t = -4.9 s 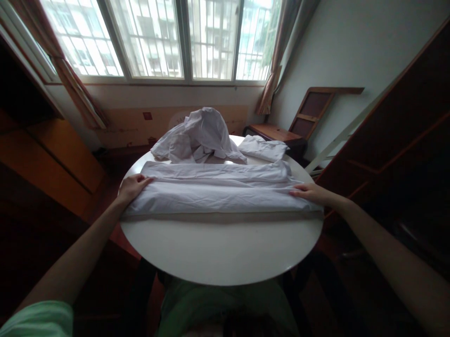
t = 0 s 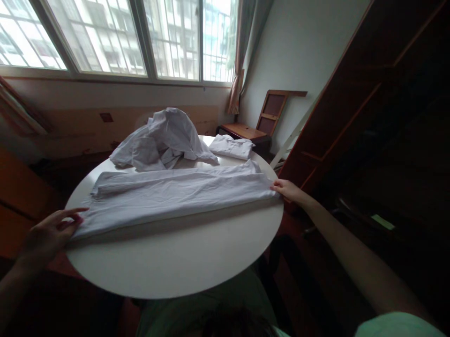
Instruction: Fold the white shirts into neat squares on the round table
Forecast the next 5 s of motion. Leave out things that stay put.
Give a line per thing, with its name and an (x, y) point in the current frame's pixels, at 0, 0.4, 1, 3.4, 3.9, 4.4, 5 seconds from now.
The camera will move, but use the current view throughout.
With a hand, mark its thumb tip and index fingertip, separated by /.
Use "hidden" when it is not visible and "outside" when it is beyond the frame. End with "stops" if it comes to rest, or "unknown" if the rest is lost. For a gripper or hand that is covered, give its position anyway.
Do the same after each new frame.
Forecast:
white shirt: (188, 195) (193, 199) (194, 198) (190, 212) (178, 189) (187, 199) (177, 204)
right hand: (267, 187)/(272, 190) (269, 174)/(272, 176) (260, 176)/(264, 177) (210, 190)/(207, 184) (253, 167)/(254, 164) (271, 206)/(265, 201) (252, 180)/(251, 176)

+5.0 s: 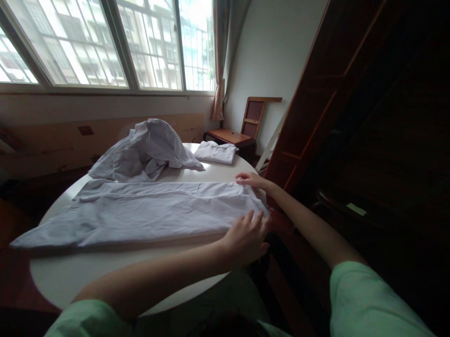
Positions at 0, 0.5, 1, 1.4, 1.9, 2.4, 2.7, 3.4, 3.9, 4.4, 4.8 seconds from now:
white shirt: (163, 213) (166, 213) (158, 213) (158, 211) (158, 211) (156, 209) (156, 211) (175, 208) (175, 209) (166, 205) (165, 206)
left hand: (266, 241)/(267, 217) (255, 211)/(260, 210) (194, 202)/(189, 202) (207, 216)/(197, 203) (197, 202)/(189, 208) (182, 192)/(177, 198) (196, 202)/(183, 188) (190, 230)/(195, 212) (153, 237)/(161, 220) (172, 236)/(173, 221) (170, 238)/(172, 220)
right hand: (236, 182)/(235, 179) (243, 184)/(239, 183) (228, 166)/(228, 165) (218, 164)/(224, 165) (218, 164)/(224, 166) (217, 163)/(223, 165) (220, 164)/(220, 162) (255, 165)/(254, 163) (251, 195)/(255, 190) (250, 185)/(259, 191) (256, 193)/(261, 199)

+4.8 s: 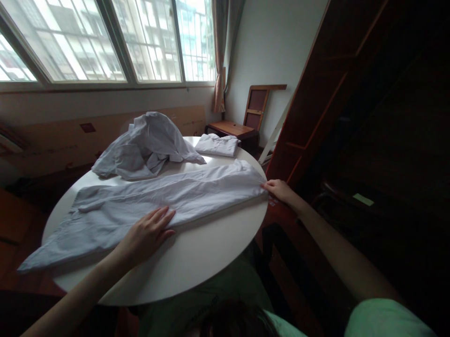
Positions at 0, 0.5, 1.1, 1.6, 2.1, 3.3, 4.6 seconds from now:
left hand: (172, 232)/(174, 214) (169, 193)/(169, 188) (158, 194)/(160, 191) (157, 187)/(156, 192) (155, 187)/(154, 191) (159, 189)/(156, 193) (158, 190)/(156, 193)
right hand: (258, 185)/(264, 191) (246, 179)/(248, 178) (254, 178)/(253, 176) (240, 171)/(243, 175) unknown

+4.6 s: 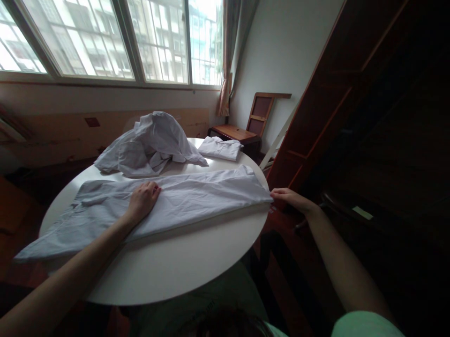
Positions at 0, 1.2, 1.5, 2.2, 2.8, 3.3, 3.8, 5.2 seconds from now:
white shirt: (171, 202) (178, 201) (179, 200) (181, 200) (177, 203) (175, 204) stops
left hand: (160, 189)/(158, 191) (95, 202)/(88, 204) (89, 205)/(90, 199) (72, 201)/(71, 205) (81, 203)/(73, 212) (63, 209)/(64, 214) (71, 211)/(62, 219) (49, 228)/(43, 233)
right hand: (268, 195)/(271, 200) (227, 186)/(224, 181) (231, 182)/(232, 176) (247, 179)/(246, 181) (247, 179)/(249, 185) (251, 177)/(247, 181) (252, 176)/(252, 183) (268, 186)/(267, 190)

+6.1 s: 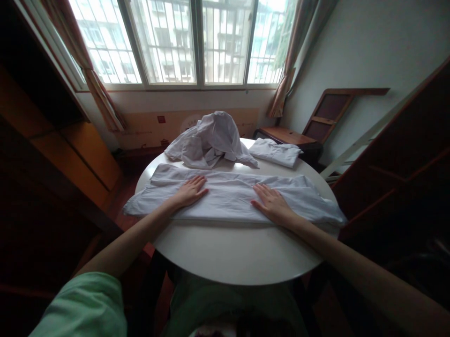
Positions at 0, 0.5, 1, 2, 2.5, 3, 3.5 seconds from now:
left hand: (208, 190)/(207, 180) (168, 181)/(166, 175) (160, 162)/(156, 160) (274, 187)/(276, 179) (213, 177)/(213, 171) (162, 175)/(159, 169) (170, 181)/(166, 175)
right hand: (252, 201)/(252, 188) (288, 193)/(289, 186) (290, 193)/(293, 186) (289, 193)/(292, 186) (289, 193)/(292, 186) (295, 191)/(305, 184) (310, 187)/(318, 182)

